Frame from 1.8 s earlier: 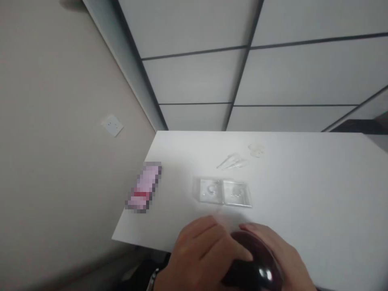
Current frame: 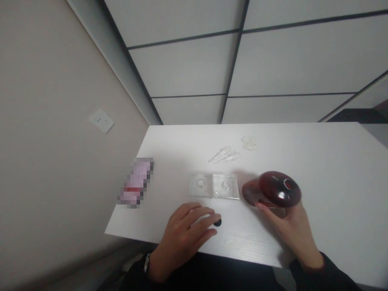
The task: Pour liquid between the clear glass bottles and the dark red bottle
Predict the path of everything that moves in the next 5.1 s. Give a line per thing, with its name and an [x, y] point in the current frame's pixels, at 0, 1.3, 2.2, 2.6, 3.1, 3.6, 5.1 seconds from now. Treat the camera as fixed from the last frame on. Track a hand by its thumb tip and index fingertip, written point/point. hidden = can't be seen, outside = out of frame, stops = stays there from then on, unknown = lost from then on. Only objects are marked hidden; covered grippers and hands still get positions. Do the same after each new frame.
dark red bottle: [273, 190] [271, 192] [257, 197] [261, 189] [260, 180] [262, 181] [252, 193]
square clear glass bottle: [201, 185] [201, 185] [199, 174] [199, 172] [199, 172] [199, 172] [194, 176]
left hand: [213, 227]/[217, 215] [215, 189]/[217, 152] [201, 186]/[195, 150] [202, 187]/[195, 150] [202, 189]/[198, 160] [202, 189]/[195, 154] [197, 186]/[190, 166]
right hand: [255, 200]/[268, 186] [253, 201]/[267, 182] [245, 207]/[255, 182] [250, 201]/[254, 172] [248, 198]/[250, 170] [249, 201]/[252, 170] [244, 216]/[240, 180]

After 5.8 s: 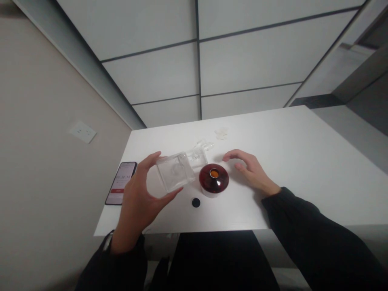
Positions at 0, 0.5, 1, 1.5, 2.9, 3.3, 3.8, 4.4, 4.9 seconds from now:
square clear glass bottle: [173, 173] [184, 167] [189, 165] [190, 165] [192, 163] stops
left hand: [177, 183]/[162, 154] [181, 176]/[182, 148] [183, 171]/[191, 148] [186, 170]/[193, 150] [189, 169]/[199, 149] [187, 169]/[205, 147] [186, 168]/[202, 148] stops
right hand: [233, 164]/[225, 162] [231, 157]/[230, 161] [233, 154]/[233, 160] [233, 154]/[233, 159] [234, 154]/[234, 159] [234, 153]/[234, 159] [234, 153]/[235, 158] [236, 153]/[235, 159] [239, 149]/[257, 162]

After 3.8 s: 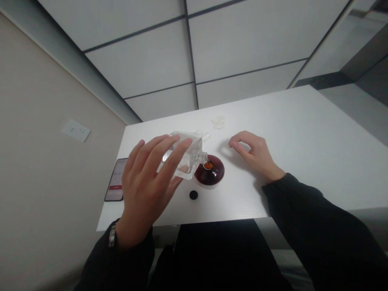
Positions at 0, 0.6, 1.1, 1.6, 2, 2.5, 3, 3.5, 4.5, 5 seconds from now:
right hand: [230, 143]/[231, 148] [232, 143]/[232, 148] [236, 138]/[255, 151] stops

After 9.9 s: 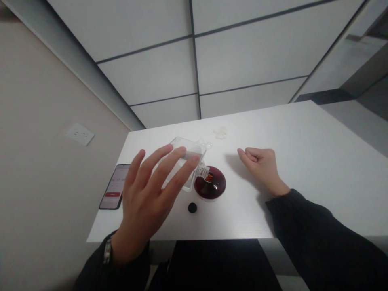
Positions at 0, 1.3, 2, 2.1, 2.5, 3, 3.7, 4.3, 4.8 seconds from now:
left hand: [179, 173]/[193, 158] [177, 174]/[197, 156] [175, 171]/[196, 155] [174, 172]/[196, 155] [176, 173]/[197, 156] [178, 175]/[202, 155] [178, 174]/[201, 158] [176, 173]/[204, 159] [176, 172]/[200, 158]

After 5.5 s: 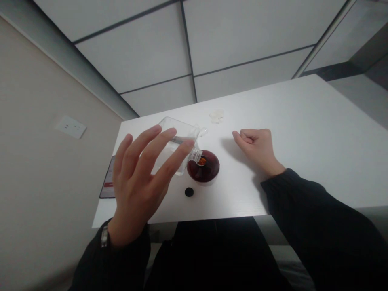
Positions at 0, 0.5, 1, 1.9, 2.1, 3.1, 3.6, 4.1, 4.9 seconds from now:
left hand: [170, 158]/[191, 141] [171, 158]/[191, 141] [174, 162]/[196, 142] [175, 163]/[197, 142] [174, 161]/[198, 142] [173, 160]/[200, 145] [172, 161]/[201, 143] [178, 165]/[203, 145] [174, 163]/[200, 146]

